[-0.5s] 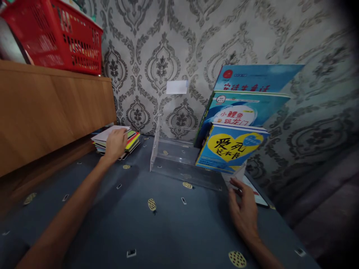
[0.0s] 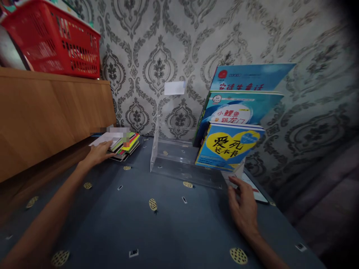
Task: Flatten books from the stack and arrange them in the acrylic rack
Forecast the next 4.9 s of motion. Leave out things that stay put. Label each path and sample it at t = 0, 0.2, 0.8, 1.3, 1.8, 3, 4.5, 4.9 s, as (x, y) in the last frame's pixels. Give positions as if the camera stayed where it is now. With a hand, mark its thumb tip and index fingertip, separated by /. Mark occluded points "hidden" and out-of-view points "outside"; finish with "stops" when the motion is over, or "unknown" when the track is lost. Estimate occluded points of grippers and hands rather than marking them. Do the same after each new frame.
thin white manual booklet: (109, 138) (108, 140) (110, 152) (134, 200) (147, 202) (207, 243) (201, 220) (199, 219)
left hand: (114, 151)/(113, 142) (111, 152)/(114, 145) (115, 163)/(121, 164) (143, 190)/(143, 189) (133, 190)/(130, 182) (178, 217)/(178, 210) (173, 202)/(173, 192) (173, 202)/(174, 192)
right hand: (229, 186)/(227, 178) (228, 186)/(226, 178) (228, 186)/(224, 179) (228, 186)/(224, 180) (227, 188)/(222, 181) (221, 244)/(214, 220) (225, 228)/(216, 210) outside/(216, 240)

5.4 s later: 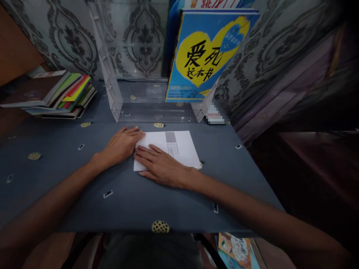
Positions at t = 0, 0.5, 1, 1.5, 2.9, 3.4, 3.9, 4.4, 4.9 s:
thin white manual booklet: (166, 150) (166, 150) (167, 147) (165, 153) (180, 139) (180, 154) (175, 159) stops
left hand: (135, 141)/(144, 136) (136, 141)/(145, 135) (140, 143)/(149, 136) (151, 146)/(154, 138) (159, 135)/(156, 148) (163, 142)/(154, 149) (159, 152)/(160, 142) (159, 153)/(159, 141) (187, 170)/(193, 156)
right hand: (140, 175)/(134, 159) (162, 184)/(152, 164) (182, 158)/(176, 144) (181, 165)/(176, 155) (244, 127)/(195, 141) (203, 145)/(193, 140) (191, 144)/(187, 136) (165, 142)/(160, 130) (191, 133)/(180, 127)

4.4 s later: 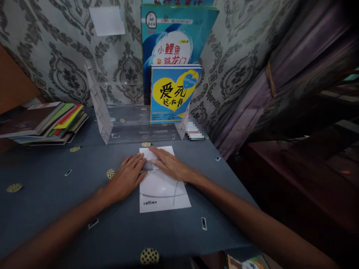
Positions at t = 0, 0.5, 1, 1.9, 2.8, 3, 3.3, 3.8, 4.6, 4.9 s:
thin white manual booklet: (162, 177) (161, 177) (155, 174) (151, 172) (159, 170) (161, 155) (163, 138) (165, 126) (171, 101) (172, 105)
left hand: (146, 172)/(147, 160) (173, 186)/(178, 172) (163, 214)/(175, 191) (136, 163)/(141, 157) (149, 165)/(148, 162) (148, 156)/(149, 152) (148, 148)/(153, 139) (142, 124)/(149, 114) (146, 105)/(154, 96) (150, 110)/(156, 101)
right hand: (150, 161)/(147, 149) (172, 151)/(163, 146) (165, 162)/(161, 151) (146, 207)/(138, 191) (169, 175)/(169, 157) (180, 157)/(179, 145) (182, 142)/(178, 143) (186, 118)/(182, 119) (190, 92)/(184, 92) (190, 97)/(185, 96)

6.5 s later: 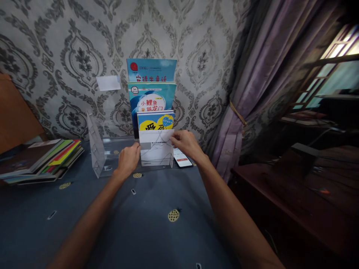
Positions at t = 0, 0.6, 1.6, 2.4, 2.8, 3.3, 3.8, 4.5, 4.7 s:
thin white manual booklet: (156, 147) (157, 150) (155, 160) stops
purple illustrated paperback: (30, 158) (30, 158) (30, 158) (21, 163) (18, 172) (39, 187) (50, 194) (65, 198) (105, 228)
left hand: (139, 147)/(139, 150) (144, 144)/(138, 148) (121, 150)/(119, 149) (41, 176)/(35, 161) (22, 187)/(32, 172) (40, 188)/(26, 177) (24, 195)/(18, 200) (31, 220)/(33, 214) (94, 262)/(106, 244)
right hand: (172, 139)/(171, 144) (172, 138)/(172, 144) (164, 145)/(165, 144) (163, 151)/(162, 148) (162, 156)/(160, 149) (165, 158)/(161, 150) (162, 159)/(162, 153) (161, 163)/(158, 157) (164, 166)/(161, 155)

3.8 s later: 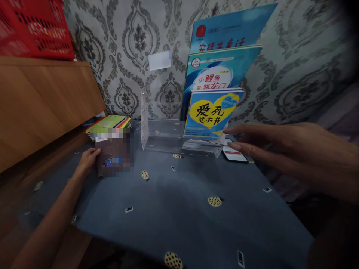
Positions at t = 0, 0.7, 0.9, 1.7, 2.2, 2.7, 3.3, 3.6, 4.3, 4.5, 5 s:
purple illustrated paperback: (113, 153) (128, 157) (154, 188) (156, 196) (163, 203) (170, 198) stops
left hand: (102, 149)/(99, 151) (114, 163)/(113, 160) (149, 205)/(156, 198) (155, 227)/(166, 215) (162, 218)/(165, 210) (164, 188)/(167, 184) (161, 163)/(167, 163) (161, 163)/(166, 164) (156, 159)/(161, 158) stops
right hand: (231, 140)/(223, 136) (232, 144)/(219, 140) (236, 147)/(223, 138) (132, 201)/(126, 198) (150, 174)/(147, 168) (183, 174)/(181, 166) (180, 180)/(173, 174) (181, 181)/(174, 175) (193, 166)/(188, 164) (194, 166)/(189, 163) (192, 169)/(185, 167)

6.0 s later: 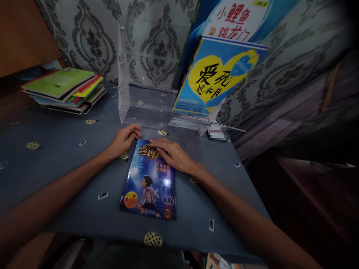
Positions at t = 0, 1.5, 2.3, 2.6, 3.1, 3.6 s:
purple illustrated paperback: (150, 178) (152, 173) (157, 174) (155, 172) (147, 168) (141, 167)
left hand: (135, 134)/(141, 131) (159, 196)/(173, 191) (158, 207)/(177, 201) (151, 202)/(172, 201) (154, 173)/(150, 165) (170, 163)/(164, 157)
right hand: (157, 148)/(146, 147) (175, 141)/(168, 138) (187, 130)/(184, 130) (181, 133)/(175, 133) (178, 135)/(172, 139) (181, 135)/(173, 140)

